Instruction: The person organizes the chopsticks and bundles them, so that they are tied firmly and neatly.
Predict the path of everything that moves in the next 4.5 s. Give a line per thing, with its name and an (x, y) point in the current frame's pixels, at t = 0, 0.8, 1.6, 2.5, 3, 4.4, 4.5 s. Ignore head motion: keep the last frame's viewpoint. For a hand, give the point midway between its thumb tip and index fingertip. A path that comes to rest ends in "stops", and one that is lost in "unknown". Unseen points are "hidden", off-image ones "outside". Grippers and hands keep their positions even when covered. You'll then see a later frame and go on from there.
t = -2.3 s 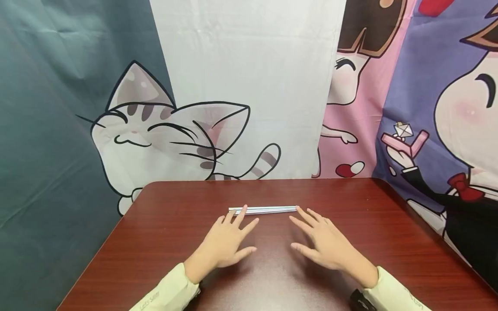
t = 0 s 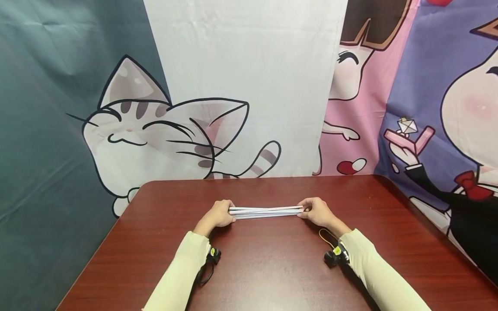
bundle of white chopsticks: (266, 212) (266, 217) (266, 219) (268, 200) (266, 196) (265, 192) (266, 192)
left hand: (234, 216) (233, 222) (232, 230) (239, 201) (238, 194) (231, 192) (233, 191)
right hand: (298, 212) (296, 218) (297, 221) (304, 202) (302, 198) (304, 190) (304, 189)

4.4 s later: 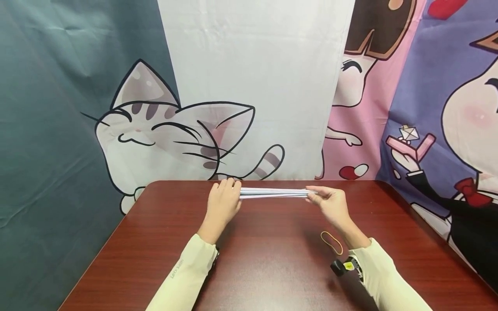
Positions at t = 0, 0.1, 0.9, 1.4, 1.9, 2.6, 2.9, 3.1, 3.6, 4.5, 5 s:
bundle of white chopsticks: (269, 193) (270, 193) (276, 184) (274, 182) (267, 181) (270, 184) (269, 181) (270, 180) (270, 175) (267, 163) (267, 163)
yellow rubber band: (331, 243) (331, 243) (331, 243) (331, 243) (331, 243) (331, 243) (331, 243) (331, 243) (332, 243) (336, 189) (333, 170)
left hand: (236, 192) (238, 192) (249, 182) (245, 176) (241, 172) (239, 175) (238, 173) (238, 171) (238, 165) (232, 155) (232, 156)
right hand: (307, 192) (307, 191) (318, 181) (317, 180) (312, 183) (329, 181) (332, 203) (332, 217) (334, 243) (336, 189) (328, 168)

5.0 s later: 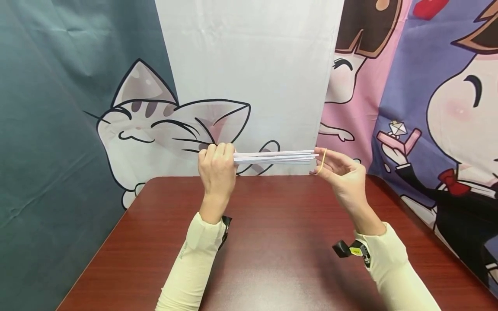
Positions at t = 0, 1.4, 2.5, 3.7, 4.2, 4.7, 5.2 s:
bundle of white chopsticks: (261, 157) (268, 162) (269, 167) (265, 163) stops
yellow rubber band: (321, 162) (298, 159) (302, 166) (305, 168) (307, 174) (310, 176) (311, 175)
left hand: (228, 151) (240, 157) (239, 160) (235, 161) (234, 162) (233, 164) (232, 165)
right hand: (318, 161) (295, 162) (298, 167) (313, 173) (315, 169) (321, 163) (324, 155)

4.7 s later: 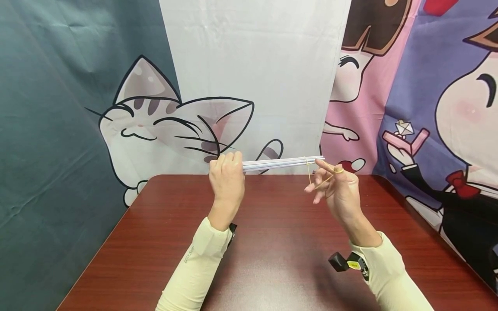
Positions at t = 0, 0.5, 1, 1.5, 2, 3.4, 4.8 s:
yellow rubber band: (317, 180) (319, 178) (323, 177) (324, 175) (320, 177) (306, 181) (313, 183)
right hand: (327, 164) (330, 156) (331, 153) (330, 157) (328, 166) (294, 188) (318, 183)

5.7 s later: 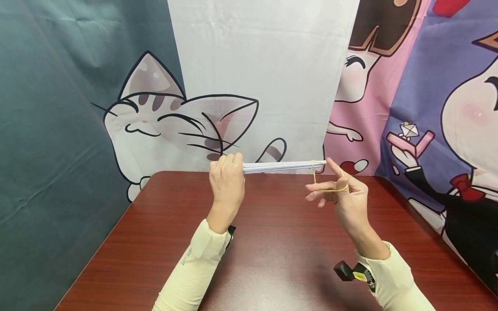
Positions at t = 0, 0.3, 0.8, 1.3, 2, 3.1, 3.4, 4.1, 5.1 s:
yellow rubber band: (321, 185) (321, 184) (326, 178) (329, 177) (305, 175) (309, 171) (308, 171) (300, 176) (304, 185)
right hand: (334, 169) (335, 165) (322, 167) (320, 162) (313, 178) (302, 181) (305, 178) (297, 189) (299, 211)

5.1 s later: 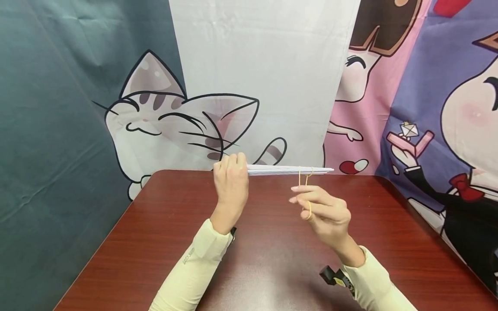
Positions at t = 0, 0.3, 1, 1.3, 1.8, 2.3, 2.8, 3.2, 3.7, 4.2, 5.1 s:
bundle of white chopsticks: (274, 169) (270, 168) (273, 171) (274, 175) (273, 174) (277, 175) (279, 174) (277, 179) (278, 177) (279, 180) (285, 182)
yellow rubber band: (304, 184) (312, 182) (320, 178) (318, 182) (314, 175) (310, 176) (306, 176) (302, 180) (306, 178) (297, 181) (293, 182)
left hand: (238, 163) (235, 161) (238, 165) (243, 165) (242, 166) (242, 166) (246, 168) (253, 171) (255, 171) (255, 174) (257, 176)
right hand: (299, 210) (324, 179) (333, 169) (315, 167) (316, 166) (311, 176) (313, 179) (300, 183) (306, 181) (305, 184) (312, 185)

